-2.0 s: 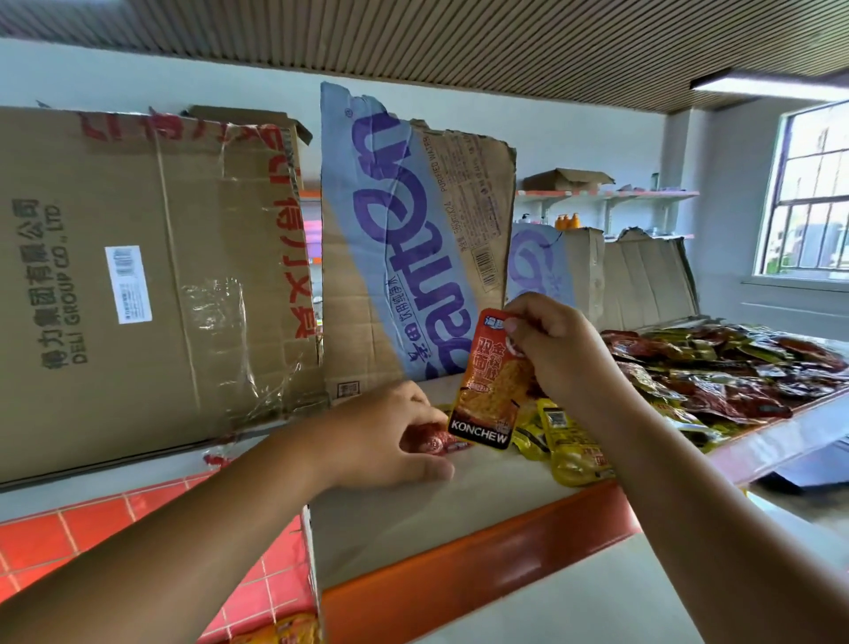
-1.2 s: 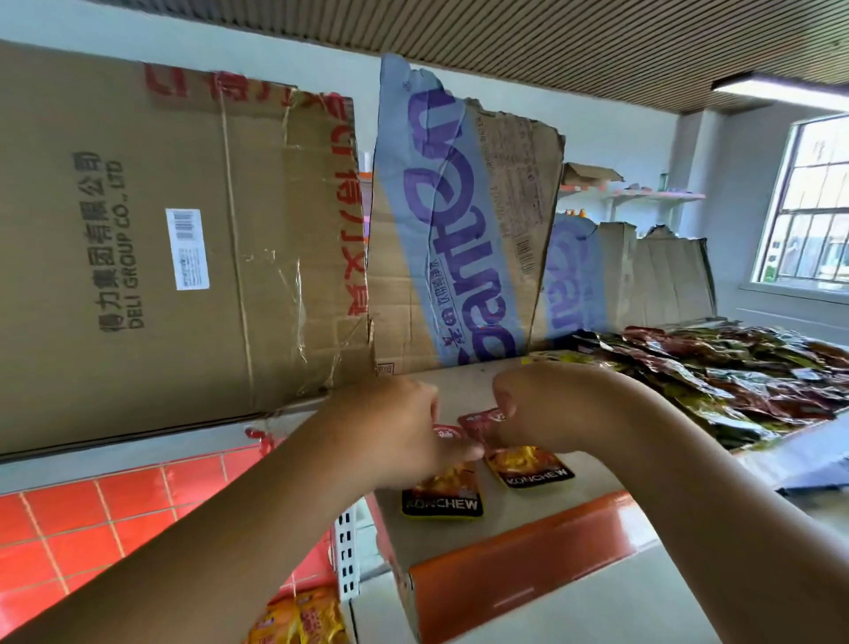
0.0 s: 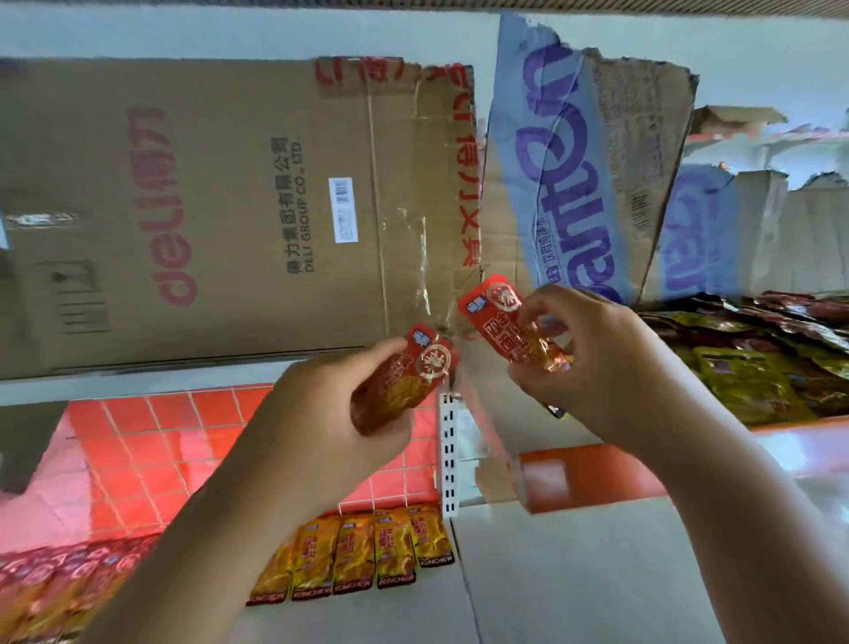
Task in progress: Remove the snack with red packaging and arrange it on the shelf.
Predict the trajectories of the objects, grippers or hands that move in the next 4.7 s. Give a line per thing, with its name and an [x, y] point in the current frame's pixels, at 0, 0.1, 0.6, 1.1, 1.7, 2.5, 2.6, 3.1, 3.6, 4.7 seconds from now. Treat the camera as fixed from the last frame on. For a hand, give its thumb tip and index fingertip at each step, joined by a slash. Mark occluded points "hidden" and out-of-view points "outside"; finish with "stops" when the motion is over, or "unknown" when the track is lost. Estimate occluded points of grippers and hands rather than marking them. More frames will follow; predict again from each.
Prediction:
red snack packet: [515, 339] [448, 348] [46, 509] [151, 546] [225, 583] [220, 590] [220, 590] stops
red snack packet: [402, 380] [317, 399] outside outside [156, 622] [152, 626] [152, 624] [154, 625] [155, 624] outside
left hand: [412, 418]/[423, 340] [326, 442]/[336, 354] outside outside outside/[150, 615] outside/[151, 615] outside/[150, 614] outside/[150, 615] outside/[150, 617] outside
right hand: [500, 369]/[517, 324] [436, 382]/[451, 331] [51, 553]/[58, 497] [133, 569]/[166, 530] [197, 587]/[238, 562] [193, 589]/[240, 565] [196, 587]/[241, 563] [254, 584]/[261, 544] [246, 598]/[274, 539] outside/[2, 591]

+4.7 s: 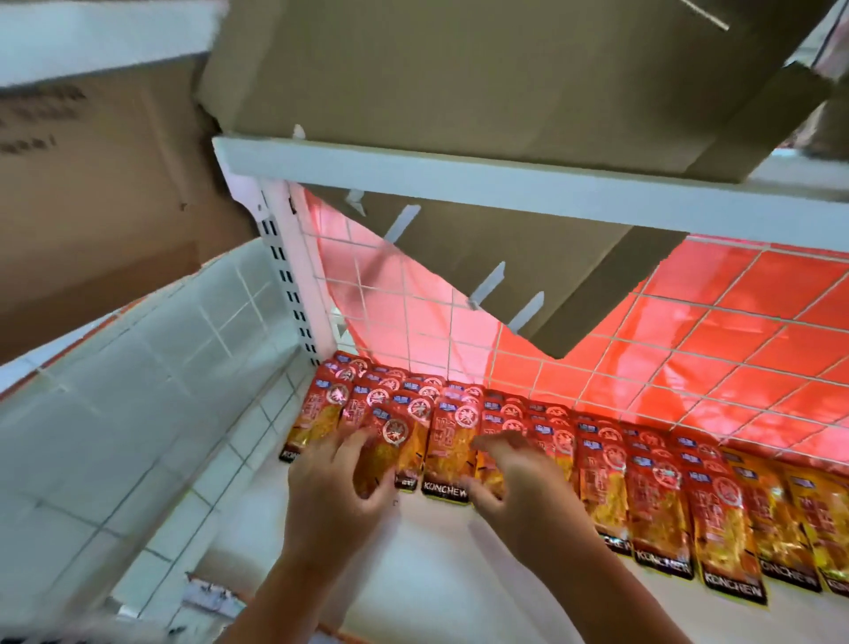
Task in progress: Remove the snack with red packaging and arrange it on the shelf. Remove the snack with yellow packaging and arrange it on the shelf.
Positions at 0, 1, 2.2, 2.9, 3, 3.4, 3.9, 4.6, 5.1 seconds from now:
red snack packet: [381, 447] [288, 419] hidden hidden hidden hidden hidden hidden hidden
left hand: [389, 475]/[369, 438] [333, 441]/[308, 409] unknown
right hand: [460, 478]/[471, 436] [422, 464]/[435, 426] unknown

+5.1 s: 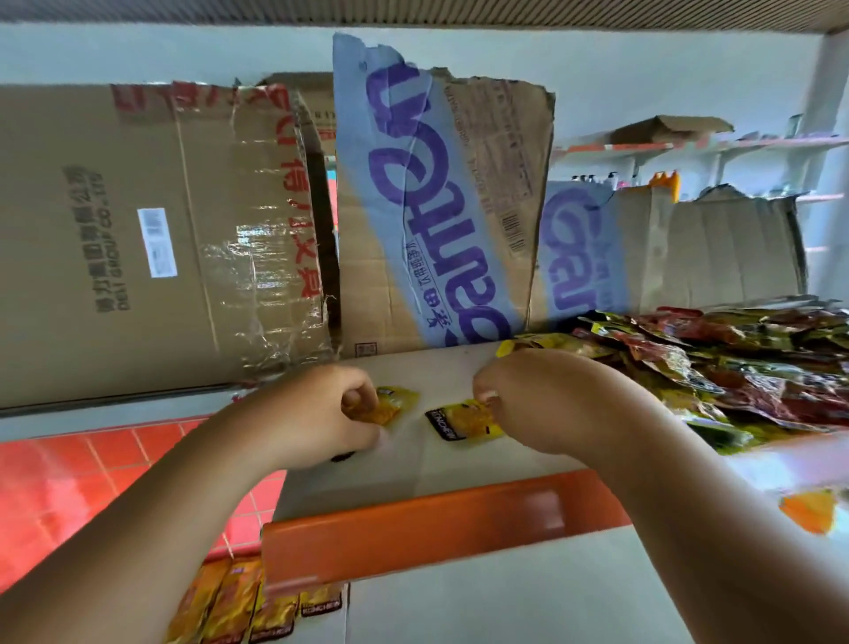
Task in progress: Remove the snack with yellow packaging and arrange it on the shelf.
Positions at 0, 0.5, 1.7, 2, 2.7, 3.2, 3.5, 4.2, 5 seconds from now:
yellow snack packet: [382, 408] [345, 424] outside [167, 640] [171, 634] [152, 634] [142, 628] [138, 629] hidden
yellow snack packet: [467, 421] [470, 425] [189, 598] [287, 588] [318, 582] [319, 582] [319, 580] [315, 579] [304, 591]
left hand: [388, 436]/[378, 409] [343, 450]/[332, 423] outside outside outside/[157, 638] outside/[146, 633] outside/[138, 627] outside/[136, 630] [83, 596]/[89, 558]
right hand: [505, 394]/[487, 406] [450, 429]/[451, 402] [175, 631]/[194, 602] [274, 625]/[283, 597] [303, 603]/[314, 578] [306, 605]/[320, 578] [306, 607]/[318, 581] [301, 600]/[319, 571] [142, 553]/[162, 521]

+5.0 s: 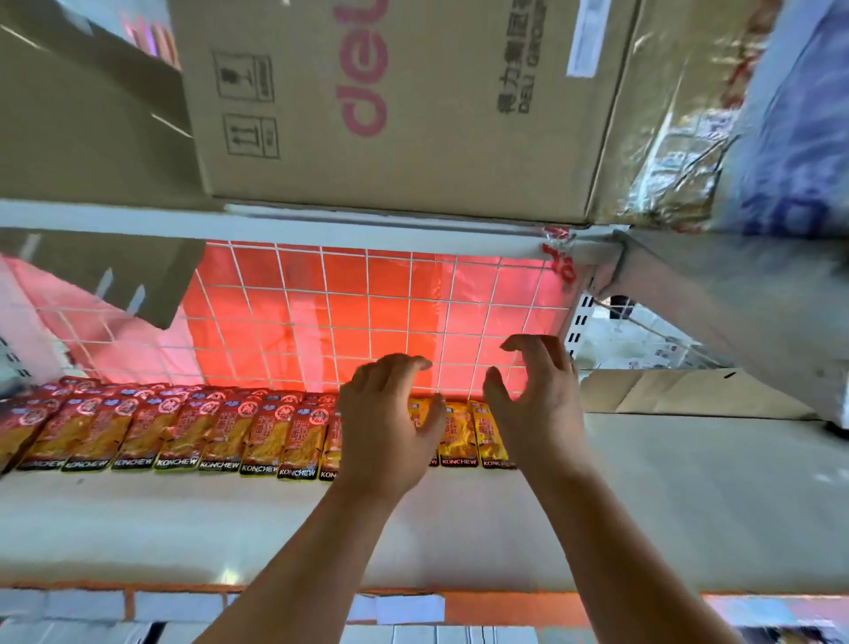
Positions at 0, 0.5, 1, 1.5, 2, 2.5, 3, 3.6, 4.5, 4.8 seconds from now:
yellow snack packet: hidden hidden hidden outside outside outside outside [824, 288] [803, 291] [817, 289]
left hand: [437, 396]/[427, 366] [660, 230]/[644, 175] outside outside outside outside [809, 235]/outside [832, 220]/outside outside/[783, 270] outside/[818, 266]
right hand: [493, 371]/[501, 348] [817, 165]/[837, 101] outside outside outside outside outside outside outside outside

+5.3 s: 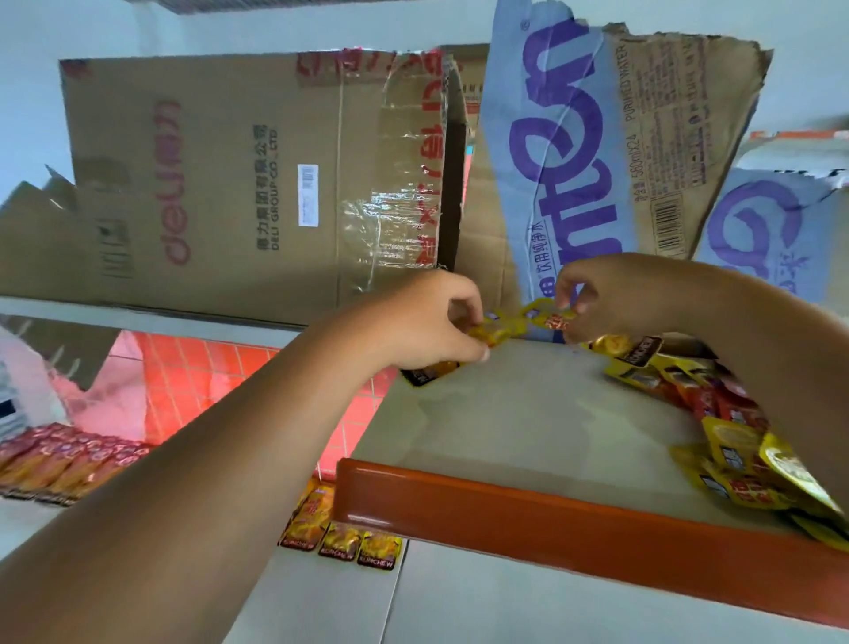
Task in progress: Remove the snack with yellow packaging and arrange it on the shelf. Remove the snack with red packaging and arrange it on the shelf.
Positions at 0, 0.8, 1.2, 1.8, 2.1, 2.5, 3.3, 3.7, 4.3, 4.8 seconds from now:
yellow snack packet: [471, 341] [171, 349] [231, 450] [261, 495] [254, 492] [246, 489] [203, 495] [203, 495] hidden hidden
yellow snack packet: [584, 329] [292, 393] [302, 469] [305, 514] [305, 516] [299, 516] [294, 526] [294, 526] [294, 526] hidden
left hand: [489, 357]/[479, 327] [240, 365]/[253, 339] [269, 476]/[277, 454] [292, 521]/[290, 503] [286, 517]/[287, 499] [274, 536]/[283, 509] [266, 512]/[280, 490] [239, 434]/[261, 408] [257, 347]/[314, 307] [639, 344]/[650, 340]
right hand: [556, 338]/[561, 311] [276, 388]/[299, 376] [292, 476]/[309, 466] [288, 506]/[317, 510] [290, 510]/[317, 509] [283, 501]/[319, 505] [279, 500]/[300, 483] [251, 433]/[268, 411] [319, 360]/[337, 317] [812, 393]/[834, 373]

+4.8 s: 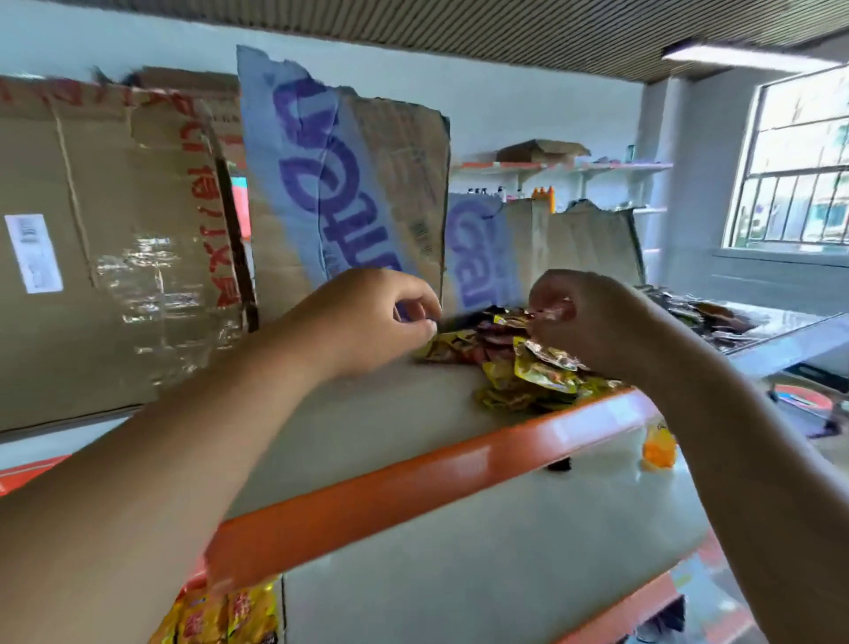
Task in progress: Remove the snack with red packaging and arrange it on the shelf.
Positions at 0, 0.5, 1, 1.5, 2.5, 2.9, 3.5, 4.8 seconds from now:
red snack packet: [448, 349] [439, 352] [423, 336] [393, 345] [361, 377] [358, 381] [355, 326] outside
red snack packet: hidden [471, 342] [471, 342] [467, 342] [431, 356] [434, 351] [432, 287] outside
left hand: [436, 324]/[441, 320] [441, 346]/[421, 360] [404, 326]/[404, 328] [391, 341]/[405, 342] [375, 380]/[376, 348] [389, 377]/[368, 357] [367, 355]/[358, 317] unknown
right hand: [526, 326]/[532, 312] [466, 314]/[450, 321] [453, 308]/[447, 321] [447, 317]/[441, 328] [413, 366]/[426, 350] [426, 361]/[423, 350] [417, 301]/[411, 281] outside

